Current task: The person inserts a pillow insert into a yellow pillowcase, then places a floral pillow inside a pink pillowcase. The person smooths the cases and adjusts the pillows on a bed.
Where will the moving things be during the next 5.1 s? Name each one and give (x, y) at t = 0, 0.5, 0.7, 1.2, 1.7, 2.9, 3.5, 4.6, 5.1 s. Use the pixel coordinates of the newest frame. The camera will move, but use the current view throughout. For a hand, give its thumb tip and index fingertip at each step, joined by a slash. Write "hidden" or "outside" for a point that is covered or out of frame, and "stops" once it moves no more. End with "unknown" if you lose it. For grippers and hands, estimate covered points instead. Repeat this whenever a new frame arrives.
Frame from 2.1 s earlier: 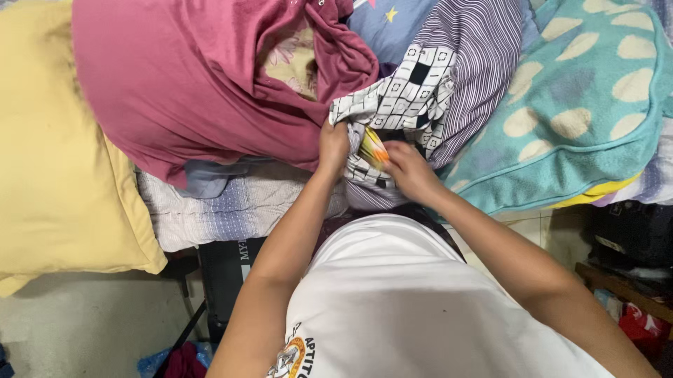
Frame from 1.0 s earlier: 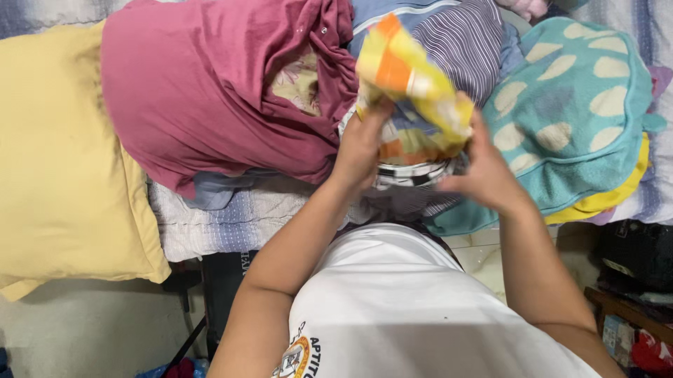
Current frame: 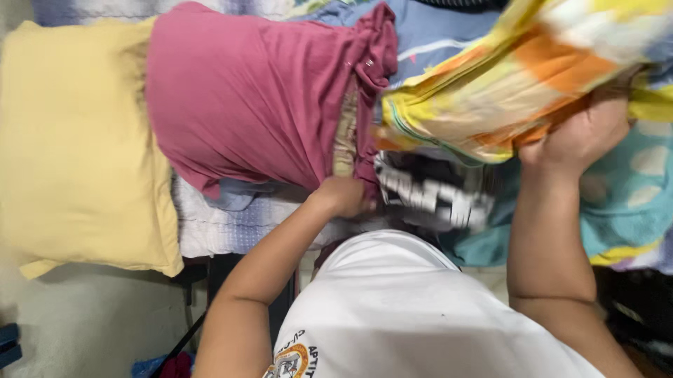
yellow and orange patterned cloth: (515, 89) (376, 122) (371, 149) (380, 120) (359, 98) (372, 133) (371, 145) (363, 121) (360, 106)
pink stuffed pillowcase: (268, 100) (257, 103) (263, 101) (268, 94) (267, 83) (264, 84) (275, 84) (279, 92) (286, 96)
left hand: (368, 197)/(357, 187) (316, 94)/(299, 77) (334, 87)/(331, 79) (367, 137)/(362, 112) (356, 133)/(358, 118) (381, 83)/(390, 69) (385, 97)/(388, 94) (350, 129)/(352, 116) (384, 132)/(378, 106)
right hand: (595, 70)/(581, 46) (379, 147)/(383, 127) (366, 149)/(362, 137) (382, 62)/(395, 47) (375, 84)/(393, 57) (413, 66)/(405, 64) (426, 35)/(422, 12) (390, 168)/(394, 156) (410, 158)/(413, 136)

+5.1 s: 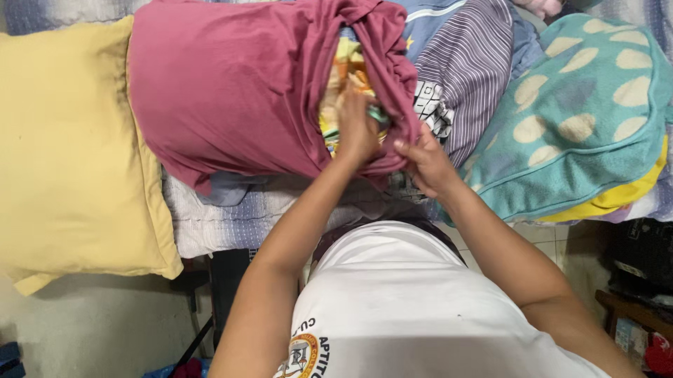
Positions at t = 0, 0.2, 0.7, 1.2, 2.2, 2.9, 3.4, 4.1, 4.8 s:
yellow and orange patterned cloth: (343, 94) (348, 106) (329, 124) (340, 126) stops
pink stuffed pillowcase: (263, 89) (269, 95) (251, 109) (249, 110) (250, 95) (245, 78) (241, 65) (240, 62) (241, 76)
left hand: (370, 119)/(362, 93) (375, 180)/(370, 169) (334, 208)/(330, 201) (315, 193)/(312, 182) (350, 73)/(338, 45) (348, 46)/(350, 45) (345, 39)/(348, 40) (349, 42)/(347, 33) (339, 81)/(339, 57)
right hand: (400, 144)/(401, 121) (405, 123)/(422, 102) (347, 151)/(329, 142) (348, 203)/(333, 189) (364, 59)/(364, 50) (354, 54)/(357, 42) (357, 41)/(359, 30) (360, 34)/(372, 29) (366, 58)/(371, 51)

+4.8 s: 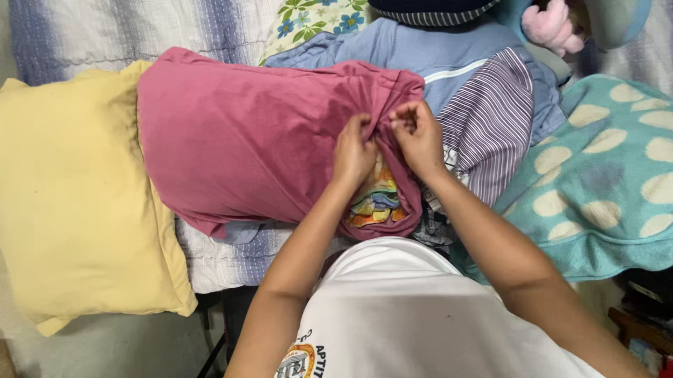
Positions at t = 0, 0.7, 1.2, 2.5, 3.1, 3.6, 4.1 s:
left hand: (366, 141)/(366, 119) (332, 164)/(332, 163) (333, 181)/(337, 185) (365, 179)/(367, 177) (348, 180)/(350, 176) (332, 179)/(333, 175) (362, 179)/(359, 172)
right hand: (393, 121)/(398, 115) (378, 170)/(378, 159) (383, 135)/(386, 134) (370, 175)/(377, 168) (366, 180)/(363, 162) (368, 172)/(370, 165) (378, 176)/(382, 172)

